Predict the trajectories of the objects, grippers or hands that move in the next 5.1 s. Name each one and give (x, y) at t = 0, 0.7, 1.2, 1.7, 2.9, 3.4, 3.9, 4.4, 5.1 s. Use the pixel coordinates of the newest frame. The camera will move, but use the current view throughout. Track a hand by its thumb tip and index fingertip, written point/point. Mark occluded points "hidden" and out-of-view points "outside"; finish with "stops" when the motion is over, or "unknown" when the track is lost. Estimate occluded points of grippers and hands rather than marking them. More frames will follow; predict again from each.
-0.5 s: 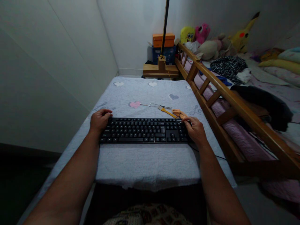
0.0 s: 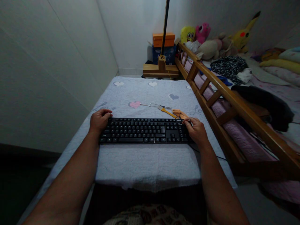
right hand: (185, 122)/(183, 124) (186, 122)/(183, 124) (187, 121)/(185, 122) (189, 121)/(187, 123) (189, 121)/(187, 123) (191, 120)/(188, 122) (190, 121)/(188, 122) (193, 120)/(190, 122) (194, 122)/(191, 123)

